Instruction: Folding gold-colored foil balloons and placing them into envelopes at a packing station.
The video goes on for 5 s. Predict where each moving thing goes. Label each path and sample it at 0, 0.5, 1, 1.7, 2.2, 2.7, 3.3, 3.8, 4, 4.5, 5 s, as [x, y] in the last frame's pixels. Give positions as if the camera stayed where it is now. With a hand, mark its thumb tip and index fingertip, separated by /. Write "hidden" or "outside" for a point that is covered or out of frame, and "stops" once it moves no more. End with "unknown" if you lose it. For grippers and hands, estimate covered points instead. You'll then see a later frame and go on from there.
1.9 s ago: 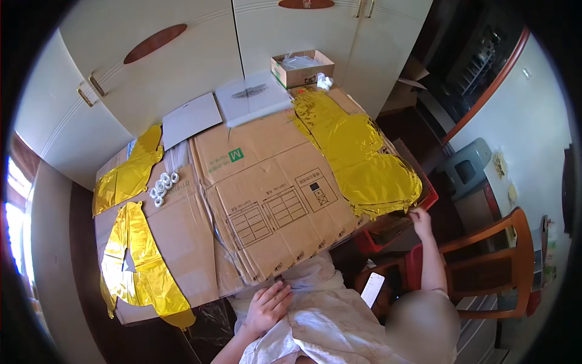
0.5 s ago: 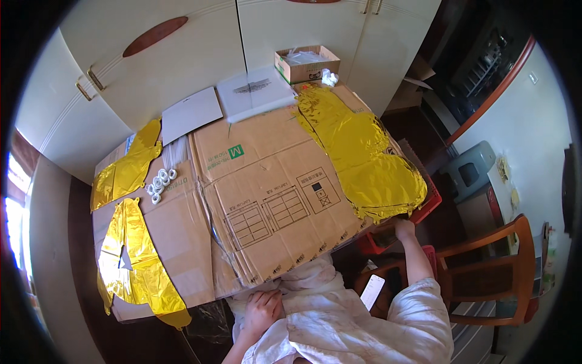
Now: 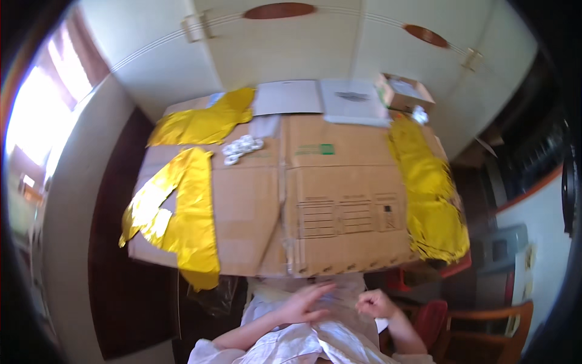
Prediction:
gold foil number 4 balloon: [182, 207] [182, 207] [172, 222] [172, 211] [130, 176] [52, 217] [279, 211] [321, 202] [324, 201] [325, 201] [320, 201]
left hand: [327, 311]/[333, 286] [233, 295]/[237, 292] [196, 302]/[191, 300] [158, 241]/[153, 234] [87, 218]/[85, 216] unknown
right hand: [356, 306]/[358, 312] [242, 290]/[221, 276] [208, 283]/[210, 278] [181, 264]/[176, 262] [202, 225]/[195, 195] [198, 224]/[193, 194] [321, 188]/[315, 155] [354, 210]/[355, 183] [363, 201]/[365, 172] [364, 199]/[360, 185] [328, 208]/[324, 185]

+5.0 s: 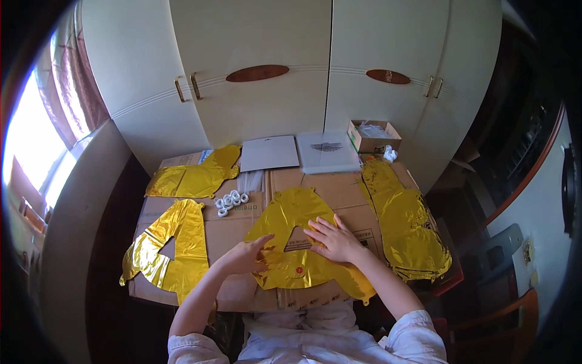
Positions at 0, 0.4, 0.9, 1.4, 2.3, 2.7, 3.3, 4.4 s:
gold foil number 4 balloon: [305, 244] [299, 250] [302, 242] [276, 251] stops
wide gold foil balloon: [405, 223] [405, 223] [405, 223] [402, 217] [405, 218] [413, 210] [429, 168] [373, 248]
left hand: [267, 269]/[273, 238] [222, 282]/[236, 270] [327, 271]/[335, 249] [383, 250]/[389, 237] [383, 252]/[386, 245] [388, 251]/[386, 244] [396, 224]/[393, 199] [356, 232]/[351, 214]
right hand: [311, 249]/[306, 229] [338, 237]/[336, 214] [395, 250]/[395, 246] [401, 245]/[400, 245] [411, 236]/[408, 237] [444, 186]/[441, 189] [453, 149]/[449, 153] [328, 294]/[325, 293]

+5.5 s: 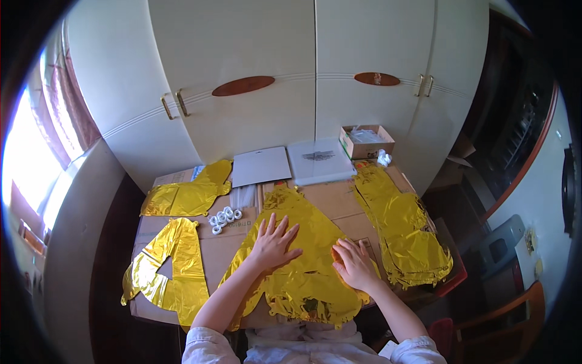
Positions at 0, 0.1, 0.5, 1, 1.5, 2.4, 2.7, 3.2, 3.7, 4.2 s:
right hand: [334, 265]/[336, 246] [335, 263]/[336, 245] [332, 269]/[331, 252] [331, 272]/[331, 253] [334, 271]/[333, 254] [339, 266]/[341, 253] [342, 264]/[342, 254] [248, 214]/[245, 211] [222, 181]/[223, 183] [210, 192]/[210, 195]

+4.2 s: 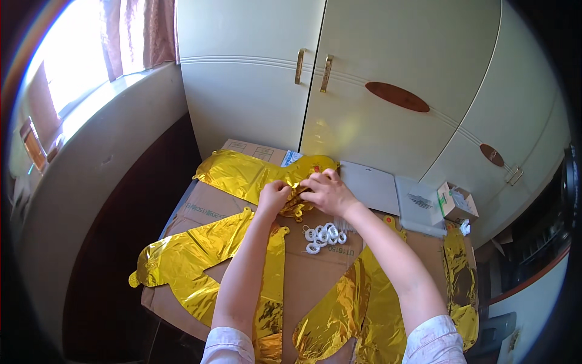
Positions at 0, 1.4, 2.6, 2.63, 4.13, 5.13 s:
narrow gold foil balloon: [268, 179] [291, 150] [377, 241] [393, 246] [398, 307] [384, 302]
left hand: [288, 187]/[287, 188] [263, 160]/[261, 160] [398, 186]/[402, 176] [418, 188]/[423, 178] [365, 351]/[379, 345] [382, 311]/[393, 276]
right hand: [310, 194]/[307, 197] [296, 210]/[301, 184] [402, 363]/[456, 222] [401, 355]/[468, 229] [413, 356]/[410, 350] [403, 362]/[400, 356]

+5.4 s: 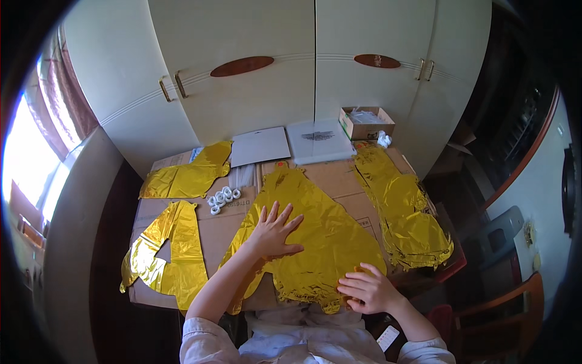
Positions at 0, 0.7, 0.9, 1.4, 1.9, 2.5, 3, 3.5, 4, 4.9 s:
left hand: [301, 249]/[301, 215] [302, 250]/[300, 215] [303, 250]/[302, 215] [303, 250]/[301, 214] [302, 251]/[293, 223] [300, 247]/[290, 216] [309, 237]/[314, 224] [312, 229]/[314, 210] stops
right hand: [351, 295]/[342, 287] [332, 214]/[341, 205] [330, 210]/[338, 204] [321, 225]/[326, 220] [320, 230]/[316, 219] [318, 240]/[311, 205] unknown

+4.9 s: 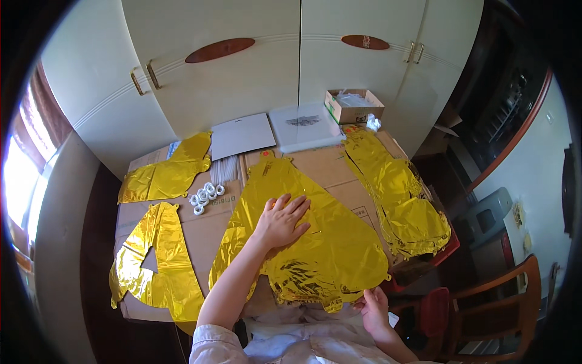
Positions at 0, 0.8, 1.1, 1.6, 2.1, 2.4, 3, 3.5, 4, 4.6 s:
wide gold foil balloon: [318, 255] [304, 250] stops
left hand: [308, 225]/[306, 200] [309, 225]/[307, 200] [309, 225]/[307, 200] [308, 225]/[307, 201] [309, 225]/[307, 200] [308, 225]/[307, 200] [307, 225]/[307, 199] [306, 253]/[312, 223] [306, 261]/[312, 223] [307, 263]/[312, 223]
right hand: [366, 290]/[362, 286] [309, 301]/[310, 298] [312, 306]/[313, 301] [340, 272]/[336, 261] [331, 277]/[327, 262] [328, 279]/[327, 261] [329, 283]/[323, 246] [329, 284]/[321, 246] [331, 283]/[328, 258] [331, 286]/[324, 263]

